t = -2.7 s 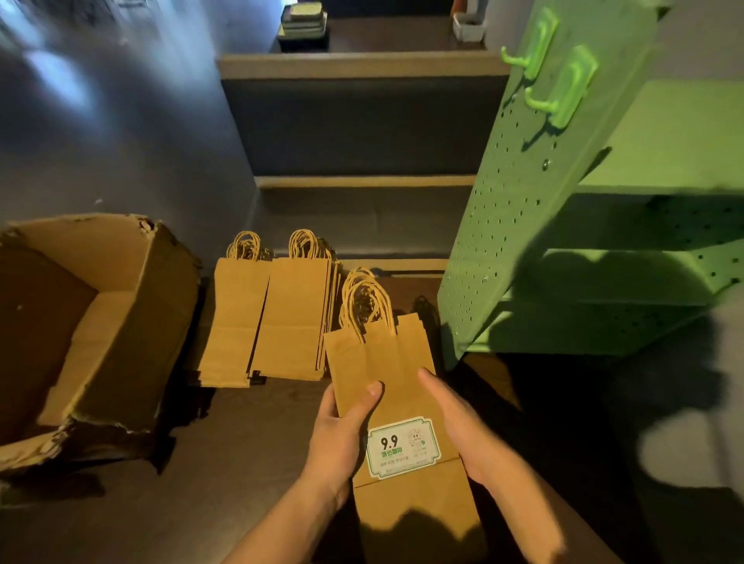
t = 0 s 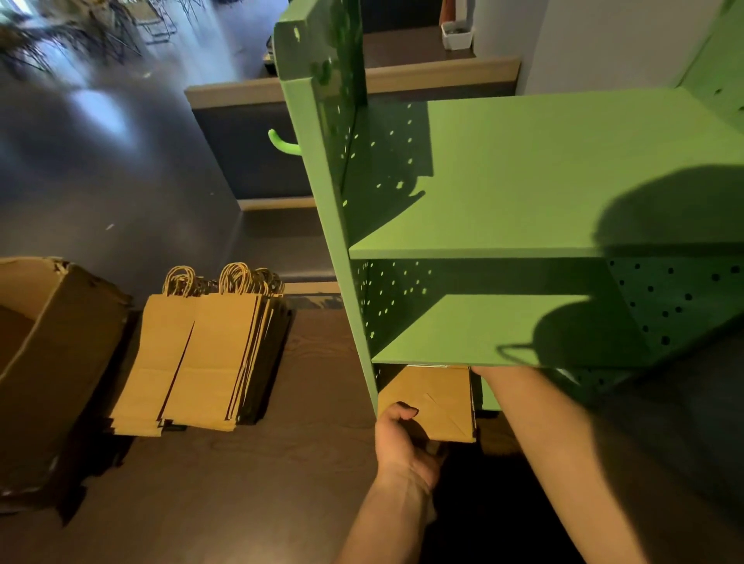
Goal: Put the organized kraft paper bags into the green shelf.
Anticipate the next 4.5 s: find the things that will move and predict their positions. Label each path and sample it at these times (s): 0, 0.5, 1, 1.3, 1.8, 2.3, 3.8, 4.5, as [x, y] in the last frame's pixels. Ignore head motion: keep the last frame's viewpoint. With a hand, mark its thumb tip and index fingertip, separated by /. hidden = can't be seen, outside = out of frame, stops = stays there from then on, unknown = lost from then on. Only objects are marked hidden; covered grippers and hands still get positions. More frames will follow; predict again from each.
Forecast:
stack of kraft paper bags with white label: hidden [427, 397] [427, 393] [426, 393] [411, 398] stops
stack of plain kraft paper bags: [219, 358] [219, 358] [219, 358] [219, 358] [219, 358] [219, 358] [245, 368] [247, 474]

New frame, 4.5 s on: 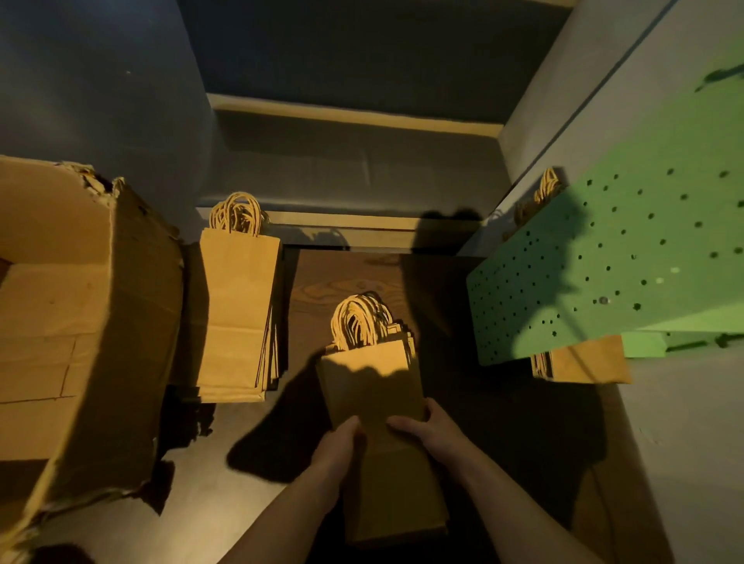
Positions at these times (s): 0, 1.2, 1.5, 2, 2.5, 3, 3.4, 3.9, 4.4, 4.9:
stack of plain kraft paper bags: [381, 430] [443, 472] [451, 468] [450, 459] [436, 460] [432, 463] [439, 470] [460, 467] [459, 460] [457, 457]
left hand: [363, 422]/[367, 437] [436, 519]/[430, 444] [437, 513]/[432, 436] [440, 501]/[434, 420] [440, 533]/[409, 460] [326, 424]/[326, 407] [327, 445]/[303, 417] [453, 498]/[444, 423] [491, 499]/[463, 419] [490, 497]/[461, 419]
right hand: [386, 419]/[409, 400] [475, 513]/[449, 443] [500, 499]/[479, 440] [498, 494]/[474, 416] [444, 494]/[424, 418] [440, 507]/[426, 417] [438, 507]/[428, 421] [498, 486]/[497, 419] [548, 425]/[521, 415] [545, 421]/[512, 410]

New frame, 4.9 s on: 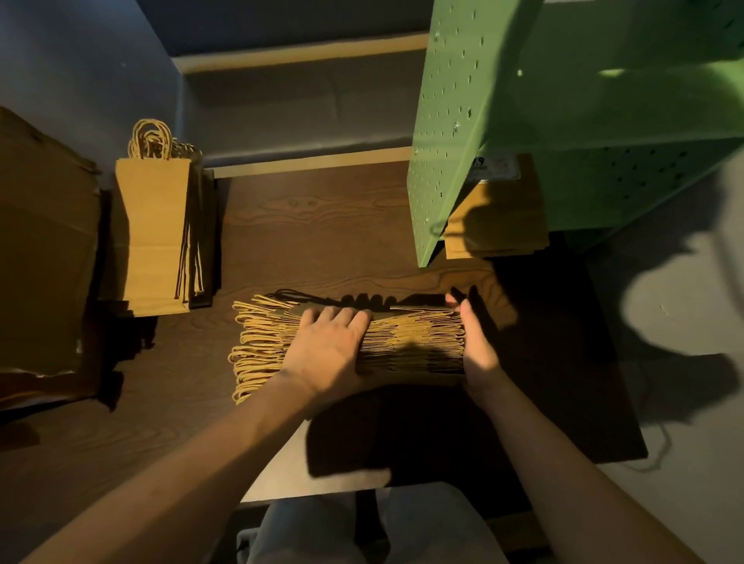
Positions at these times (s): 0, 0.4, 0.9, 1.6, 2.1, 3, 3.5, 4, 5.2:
stack of plain kraft paper bags: [366, 344] [361, 339] [344, 344] [342, 351] [344, 338] [327, 332] [330, 363] [337, 369] [356, 378]
left hand: [392, 375]/[374, 309] [387, 375]/[362, 304] [340, 390]/[320, 308] [313, 403]/[327, 401] [317, 368]/[328, 366] [284, 297]/[298, 292] [293, 310]/[297, 295] [301, 314]/[305, 306] [333, 435]/[314, 361]
right hand: [454, 297]/[436, 299] [363, 380]/[353, 294] [337, 387]/[328, 315] [330, 387]/[314, 307] [335, 341]/[324, 305] [310, 311]/[321, 267] [312, 265]/[325, 240] [333, 265]/[336, 255] [351, 271]/[356, 279]

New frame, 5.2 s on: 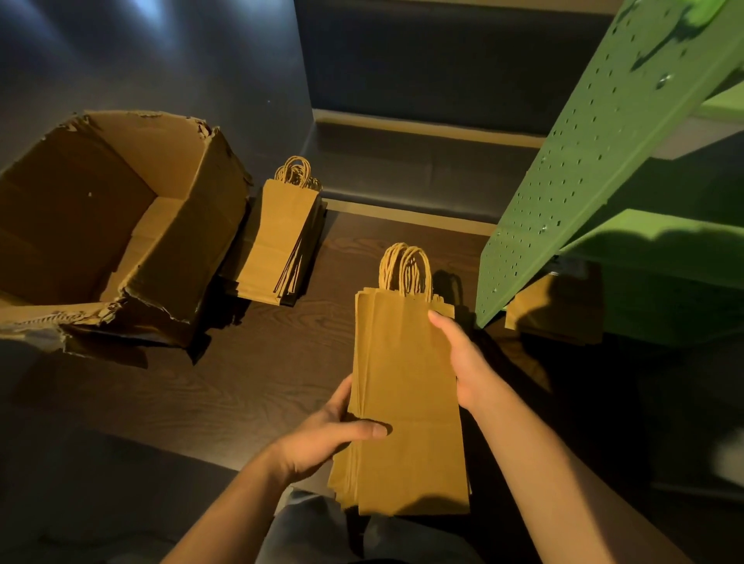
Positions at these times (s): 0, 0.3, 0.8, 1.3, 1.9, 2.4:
stack of plain kraft paper bags: [407, 399] [409, 401] [414, 393] [504, 457] [675, 372] [734, 343]
left hand: [385, 433]/[377, 373] [388, 435]/[378, 393] [371, 410]/[388, 380] [457, 453]/[470, 431] [657, 365]/[640, 367] [719, 329]/[708, 320]
right hand: [426, 311]/[424, 320] [433, 312]/[434, 318] [472, 316]/[473, 322] [622, 395]/[589, 387] outside outside

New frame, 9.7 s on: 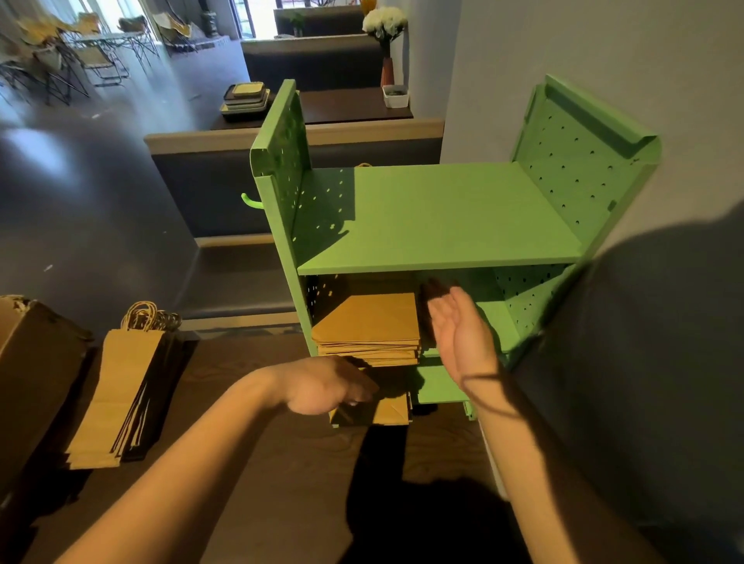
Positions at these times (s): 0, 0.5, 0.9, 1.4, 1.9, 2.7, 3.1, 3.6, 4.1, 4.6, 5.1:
stack of plain kraft paper bags: [116, 395] [116, 395] [116, 395] [125, 386] [144, 395] [179, 441] [176, 421] [80, 353] [207, 100] [441, 110] [439, 195]
left hand: [355, 389]/[374, 385] [286, 401]/[294, 413] [83, 417]/[92, 419] [91, 376]/[86, 378] [102, 366]/[118, 388] [134, 395]/[160, 410] [119, 382]/[159, 382] outside/[34, 281] outside outside/[371, 40] [375, 139]/[367, 146]
right hand: [449, 291]/[434, 292] [324, 394]/[319, 418] [128, 426]/[119, 440] [119, 386]/[141, 386] [128, 371]/[169, 386] [189, 394]/[209, 411] [180, 370]/[203, 364] [32, 246]/[121, 256] outside outside/[458, 36] [464, 118]/[447, 147]

